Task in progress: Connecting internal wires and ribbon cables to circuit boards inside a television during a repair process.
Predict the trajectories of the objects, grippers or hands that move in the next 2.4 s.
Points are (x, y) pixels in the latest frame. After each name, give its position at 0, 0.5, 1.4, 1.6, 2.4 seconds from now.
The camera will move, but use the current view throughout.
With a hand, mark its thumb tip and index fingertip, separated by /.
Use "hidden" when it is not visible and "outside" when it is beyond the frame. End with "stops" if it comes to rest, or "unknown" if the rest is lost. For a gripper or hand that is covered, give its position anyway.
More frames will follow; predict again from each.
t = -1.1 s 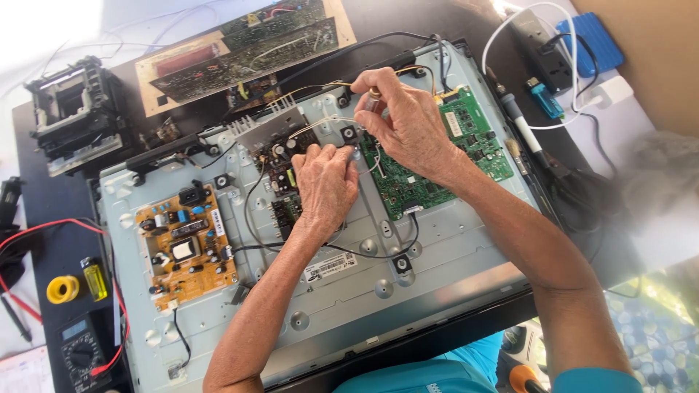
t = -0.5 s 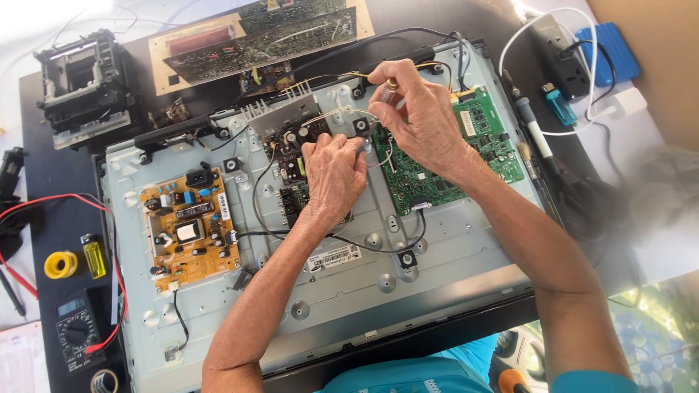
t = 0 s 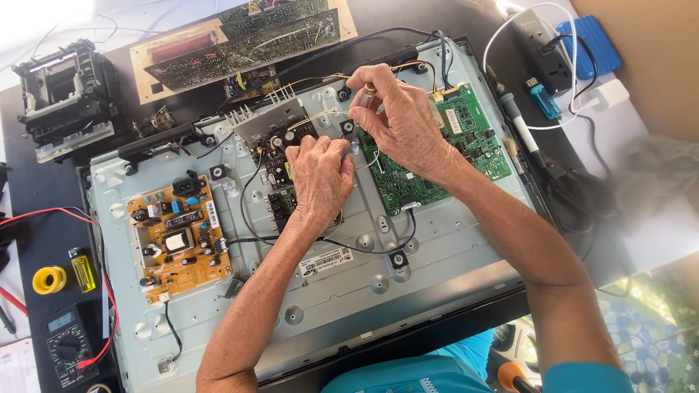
screwdriver with clear handle: (364, 103) (362, 105) (369, 111) (366, 116) (372, 118)
right hand: (353, 110)/(353, 87) (351, 111)/(352, 89) (357, 115)/(359, 95) (355, 121)/(355, 100) (360, 120)/(361, 100)

